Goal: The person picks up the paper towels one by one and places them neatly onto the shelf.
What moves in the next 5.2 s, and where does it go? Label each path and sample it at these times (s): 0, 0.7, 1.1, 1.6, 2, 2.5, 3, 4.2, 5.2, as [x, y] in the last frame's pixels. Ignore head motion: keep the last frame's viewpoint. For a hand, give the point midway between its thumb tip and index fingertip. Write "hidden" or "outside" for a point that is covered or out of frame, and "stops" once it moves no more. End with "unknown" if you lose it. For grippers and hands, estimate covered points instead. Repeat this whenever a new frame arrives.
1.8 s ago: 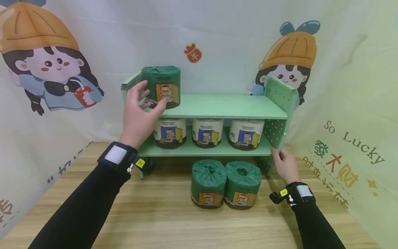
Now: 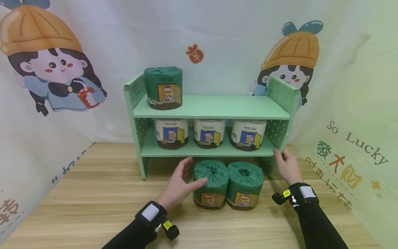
green-wrapped paper roll: [211, 185] [211, 185] [210, 185] [209, 186] [209, 186] [207, 185] [208, 184] [209, 139] [209, 101]
left hand: [194, 165] [199, 175] [198, 175] [200, 177] [199, 176] [198, 173] [199, 172] [196, 133] [196, 96]

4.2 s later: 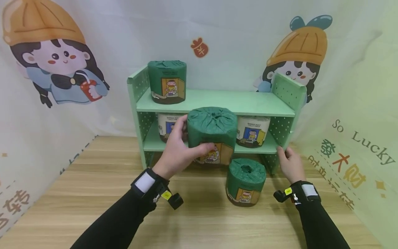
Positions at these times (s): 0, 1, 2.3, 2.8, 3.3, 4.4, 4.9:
green-wrapped paper roll: [212, 136] [213, 96] [213, 87] stops
left hand: [199, 129] [200, 91] [199, 85] [199, 85] [197, 84] [216, 129] [219, 145]

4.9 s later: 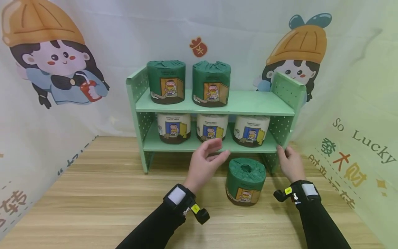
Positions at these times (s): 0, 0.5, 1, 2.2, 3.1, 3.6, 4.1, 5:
green-wrapped paper roll: [246, 182] [246, 182] [246, 182] [243, 184] [245, 185] [248, 183] [253, 177] [260, 117]
left hand: [218, 144] [220, 153] [226, 169] [229, 175] [231, 176] [234, 173] [238, 166] [240, 112]

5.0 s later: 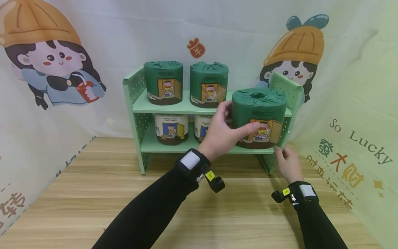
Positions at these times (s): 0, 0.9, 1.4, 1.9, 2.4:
green-wrapped paper roll: [257, 118] [256, 98] [256, 94] [258, 91] [261, 89]
left hand: [237, 113] [239, 95] [238, 93] [238, 95] [241, 100]

